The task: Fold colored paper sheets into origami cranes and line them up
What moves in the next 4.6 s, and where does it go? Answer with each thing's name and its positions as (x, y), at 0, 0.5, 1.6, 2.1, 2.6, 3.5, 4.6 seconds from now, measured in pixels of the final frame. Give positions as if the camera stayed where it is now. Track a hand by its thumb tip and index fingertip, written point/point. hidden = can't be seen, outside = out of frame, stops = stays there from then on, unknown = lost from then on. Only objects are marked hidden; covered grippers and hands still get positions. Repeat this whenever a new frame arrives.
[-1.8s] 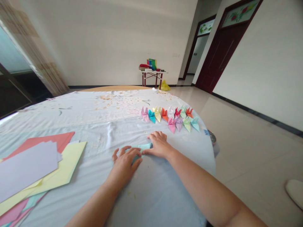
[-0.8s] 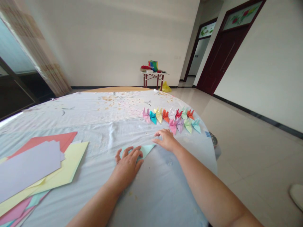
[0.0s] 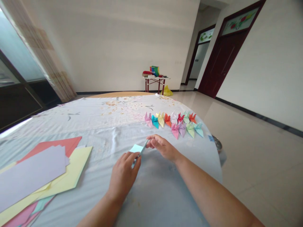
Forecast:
mint green origami paper: (138, 149) (142, 151) (141, 159) (139, 156) stops
left hand: (141, 158)/(142, 156) (139, 153)/(134, 149) (135, 165)/(135, 159) (137, 168)/(139, 169) (136, 170)/(144, 163) (137, 168)/(144, 164) (142, 163)/(144, 160)
right hand: (151, 142)/(148, 140) (148, 149)/(148, 139) (153, 168)/(148, 165) (146, 155)/(145, 151) (146, 156)/(145, 151) (145, 156)/(144, 152) (147, 156)/(150, 146)

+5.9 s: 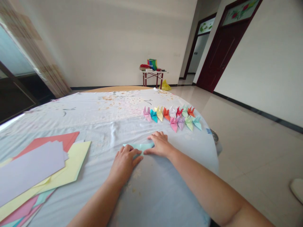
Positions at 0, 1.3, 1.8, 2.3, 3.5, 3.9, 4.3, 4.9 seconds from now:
mint green origami paper: (141, 148) (134, 140) (139, 141) (139, 139) (136, 143) (143, 147) (146, 149) (140, 156)
left hand: (142, 157)/(142, 153) (135, 148)/(130, 141) (137, 148)/(135, 142) (138, 145)/(133, 138) (137, 144)/(136, 138) (143, 150)/(141, 139) (142, 154)/(142, 139) (138, 147)/(134, 139)
right hand: (145, 153)/(148, 139) (144, 145)/(148, 143) (148, 144)/(145, 144) (146, 144)/(145, 145) (144, 143)/(144, 145) (145, 146)/(142, 135) (147, 142)/(145, 140) (145, 147)/(141, 140)

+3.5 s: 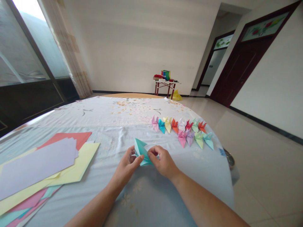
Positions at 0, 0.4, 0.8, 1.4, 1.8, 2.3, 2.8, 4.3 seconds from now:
mint green origami paper: (142, 153) (148, 159) (151, 161) (144, 167) (142, 166) (141, 166) (142, 166) (147, 167)
left hand: (143, 154)/(142, 147) (147, 161)/(146, 149) (146, 166)/(148, 150) (143, 158)/(140, 148) (143, 157)/(139, 146) (141, 153)/(142, 153) (140, 151)/(144, 150) (143, 166)/(148, 160)
right hand: (149, 154)/(149, 156) (150, 157)/(148, 145) (152, 153)/(150, 150) (149, 158)/(146, 150) (148, 159)/(147, 157) (148, 160)/(147, 155) (149, 156)/(149, 156) (152, 159)/(148, 154)

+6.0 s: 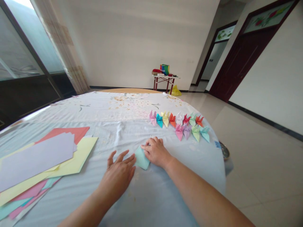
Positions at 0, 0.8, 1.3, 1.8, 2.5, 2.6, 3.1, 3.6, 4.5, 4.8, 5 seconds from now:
left hand: (133, 167)/(139, 162) (140, 166)/(143, 161) (141, 169)/(145, 160) (141, 169)/(145, 161) (141, 166)/(148, 157) (141, 166)/(148, 157) (143, 168)/(145, 171) (143, 170)/(148, 169) (138, 171)/(148, 172) (139, 172)/(146, 174) (138, 174)/(145, 175)
right hand: (145, 151)/(140, 147) (145, 153)/(142, 149) (149, 154)/(146, 150) (149, 158)/(146, 151) (155, 156)/(148, 154) (153, 156)/(149, 154) (146, 153)/(147, 153) (144, 153)/(145, 153) stops

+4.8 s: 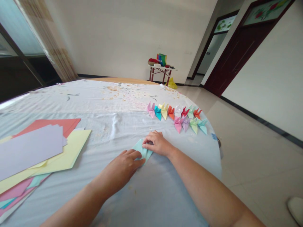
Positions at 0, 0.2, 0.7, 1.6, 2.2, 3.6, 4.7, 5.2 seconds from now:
left hand: (138, 165)/(145, 167) (137, 167)/(145, 168) (137, 169)/(148, 164) (136, 171)/(150, 166) (135, 173)/(150, 165) (132, 153)/(134, 156) (136, 160)/(141, 154) (136, 163)/(142, 153)
right hand: (142, 147)/(144, 145) (142, 147)/(144, 145) (142, 147)/(144, 145) (144, 150)/(149, 143) (144, 146)/(149, 143) (140, 159)/(140, 153) (140, 161)/(141, 152) (144, 147)/(143, 142)

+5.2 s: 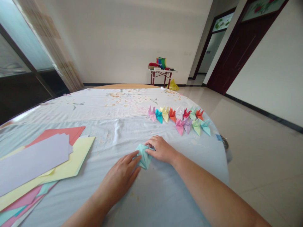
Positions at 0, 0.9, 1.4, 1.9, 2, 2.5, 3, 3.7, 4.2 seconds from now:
left hand: (139, 168)/(144, 158) (140, 168)/(147, 159) (144, 162)/(147, 160) (144, 163)/(146, 161) (144, 164)/(146, 161) (145, 166)/(145, 160) (147, 177)/(146, 159) (146, 185)/(145, 159) (145, 198)/(145, 165)
right hand: (146, 151)/(145, 147) (148, 153)/(147, 153) (146, 155)/(147, 153) (146, 155)/(147, 153) (146, 156)/(147, 153) (146, 156)/(146, 153) (146, 156)/(146, 153) (145, 157)/(140, 153) (145, 157)/(141, 153)

